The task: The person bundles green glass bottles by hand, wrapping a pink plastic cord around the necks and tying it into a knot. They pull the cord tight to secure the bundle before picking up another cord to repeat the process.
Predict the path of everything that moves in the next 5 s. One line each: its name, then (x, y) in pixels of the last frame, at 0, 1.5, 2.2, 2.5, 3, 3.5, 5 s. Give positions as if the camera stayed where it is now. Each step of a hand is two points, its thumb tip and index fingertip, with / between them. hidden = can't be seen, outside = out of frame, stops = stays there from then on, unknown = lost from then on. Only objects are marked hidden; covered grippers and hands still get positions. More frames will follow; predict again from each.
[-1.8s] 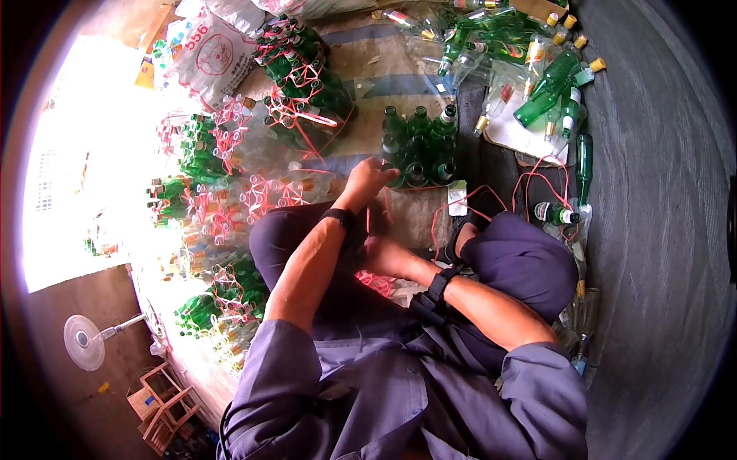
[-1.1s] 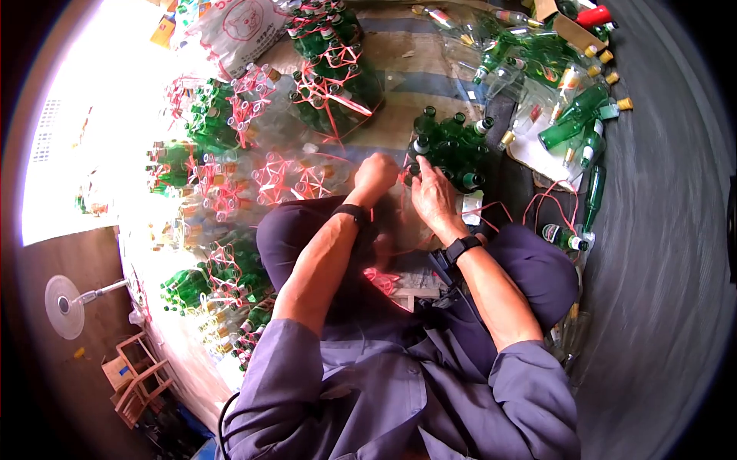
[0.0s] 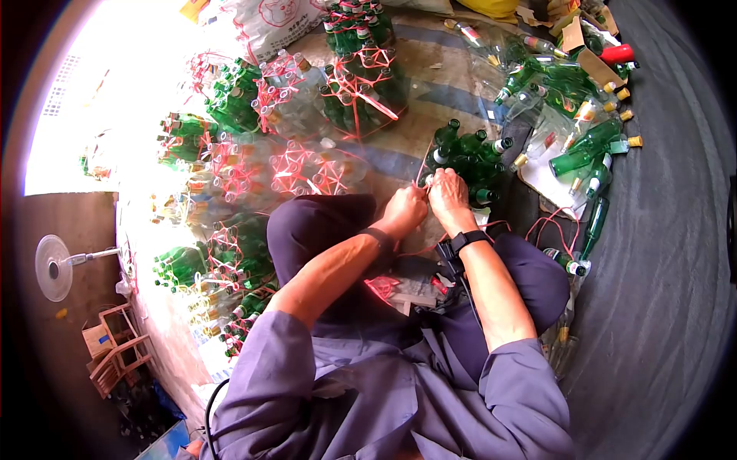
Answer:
pink plastic cord: (421, 184) (423, 185) (436, 212) (438, 203) (461, 181) (526, 185) (470, 199)
left hand: (423, 196)/(425, 198) (421, 214)/(417, 213) (432, 219)/(429, 210) (385, 189)/(395, 179) (364, 154)/(368, 151) (481, 138)/(479, 131) (402, 171)/(398, 172)
right hand: (432, 177)/(438, 177) (432, 176)/(438, 175) (437, 221)/(437, 224) (455, 197)/(445, 206) (478, 189)/(459, 202) (501, 196)/(479, 204) (490, 201)/(467, 202)

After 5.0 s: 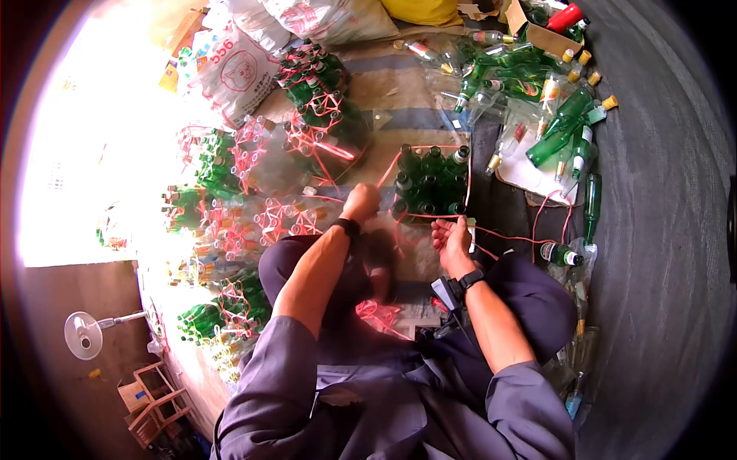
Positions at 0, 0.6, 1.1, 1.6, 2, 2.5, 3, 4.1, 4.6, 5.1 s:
pink plastic cord: (443, 216) (403, 229) (404, 237) (423, 218) (430, 217) (429, 213) (427, 216) (395, 190) (395, 191) (394, 184)
left hand: (375, 203)/(372, 205) (405, 280)/(404, 275) (348, 377)/(348, 371) (404, 218)/(387, 197) (406, 205)/(393, 197) (407, 199)/(399, 194) (401, 197)/(407, 197) (399, 198)/(405, 202) (398, 199)/(403, 198) (399, 200)/(401, 196)
right hand: (461, 213)/(438, 220) (403, 230)/(397, 235) (410, 234)/(410, 238) (407, 237)/(410, 242) (403, 238)/(406, 246) (409, 248)/(413, 252) (405, 249)/(404, 241) (429, 205)/(430, 205) (427, 215)/(428, 214) (420, 192)/(435, 188)

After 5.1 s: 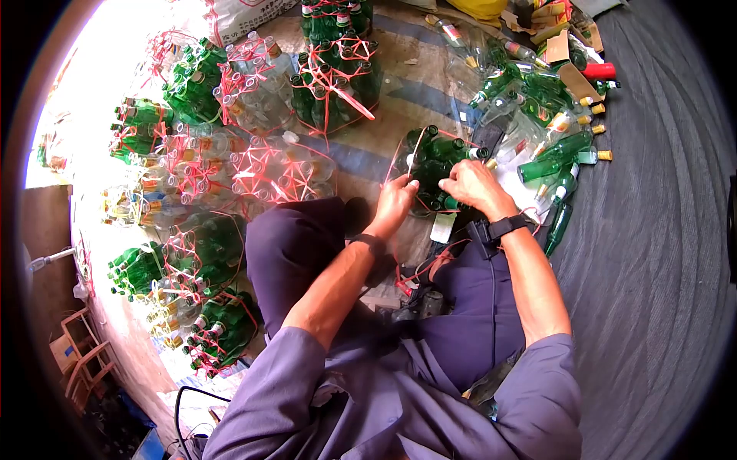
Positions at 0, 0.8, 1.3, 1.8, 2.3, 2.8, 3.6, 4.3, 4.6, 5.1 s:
pink plastic cord: (412, 161) (412, 161) (411, 164) (412, 164) (414, 161) (414, 162) (424, 201) (427, 202) (428, 205) (415, 165)
green glass bottle with white label: (528, 266) (528, 266) (528, 266) (528, 266) (528, 266) (528, 266) (528, 266) (539, 255) (560, 231) (532, 194)
right hand: (447, 181)/(459, 181) (451, 140)/(461, 144) (452, 140)/(459, 143) (451, 134)/(461, 139) (441, 170)/(454, 169) (446, 160)/(456, 159) (564, 223)/(568, 234) (559, 256)/(563, 259) (585, 240)/(586, 246) (575, 208)/(570, 203)

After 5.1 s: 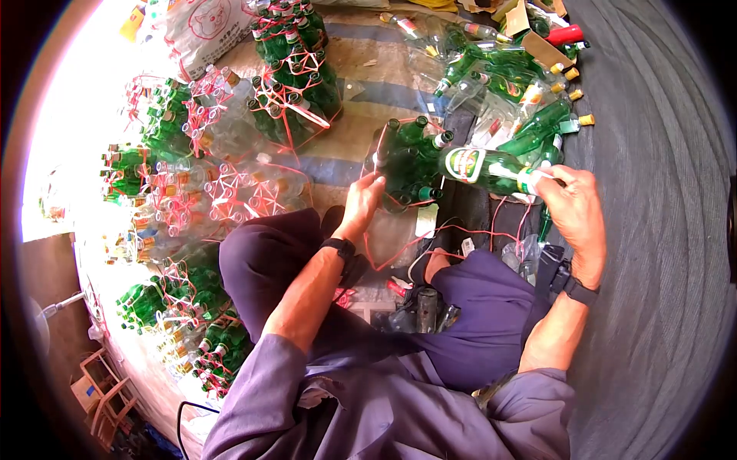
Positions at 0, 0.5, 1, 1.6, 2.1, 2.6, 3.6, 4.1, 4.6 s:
pink plastic cord: (375, 164) (375, 164) (375, 167) (375, 165) (376, 166) (374, 171) (379, 206) (411, 210) (405, 212)
green glass bottle with white label: (492, 171) (422, 172) (407, 174) (397, 177) (393, 185) (399, 179) stops
left hand: (381, 176)/(385, 177) (382, 179)/(380, 173) (383, 180)/(379, 172) (383, 179)/(382, 173) (381, 179)/(379, 173) (378, 181)/(377, 180) (376, 245)/(373, 244) (396, 157)/(379, 137) (397, 152)/(386, 139)
right hand: (539, 177)/(534, 172) (451, 163)/(465, 170) (417, 162)/(437, 170) (400, 169)/(418, 163) (393, 178)/(399, 150) (406, 185)/(413, 165) (382, 206)/(376, 216) (379, 212)/(378, 220) (369, 224)/(369, 224)

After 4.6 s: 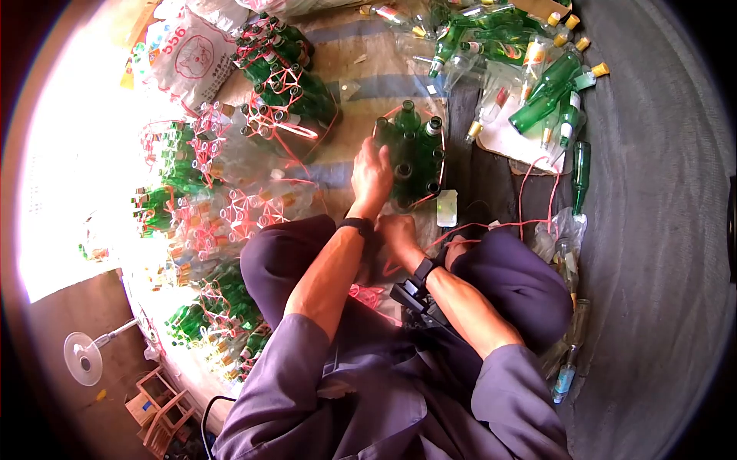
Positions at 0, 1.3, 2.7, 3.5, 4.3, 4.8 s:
pink plastic cord: (412, 206) (400, 198) (409, 198) (421, 197) (408, 190) (410, 189)
left hand: (386, 147)/(373, 136) (383, 145)/(370, 135) (396, 191)/(402, 176) (404, 199)/(419, 182) (398, 160)/(405, 160) (404, 152)/(408, 153)
right hand: (377, 223)/(377, 224) (408, 198)/(415, 208) (413, 188)/(415, 199) (417, 196)/(418, 200) (410, 190)/(415, 202) (412, 193)/(417, 206)

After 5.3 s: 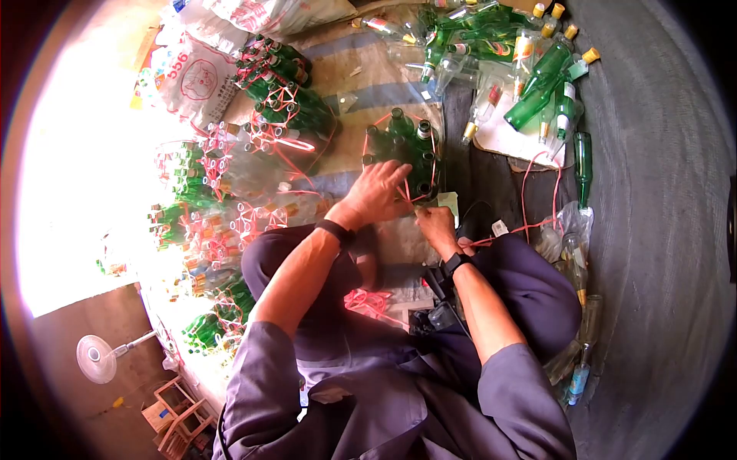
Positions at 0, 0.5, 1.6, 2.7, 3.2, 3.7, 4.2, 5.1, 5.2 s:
pink plastic cord: (408, 199) (410, 203) (419, 209) (417, 199) (421, 183) (430, 170) (432, 168) (414, 179) (413, 179)
left hand: (406, 198)/(408, 162) (406, 206)/(408, 163) (407, 194)/(408, 167) (400, 197)/(404, 165) (400, 197)/(404, 167) (410, 190)/(417, 161) (410, 182)/(417, 161) (392, 178)/(394, 176) (390, 175)/(391, 174)
right hand: (419, 205)/(420, 217) (419, 208)/(426, 223) (429, 213)/(434, 225) (436, 203)/(444, 207) (436, 167)/(446, 172) (433, 171)/(441, 178) (425, 174)/(440, 176) (431, 176)/(435, 179) (429, 176)/(435, 179)

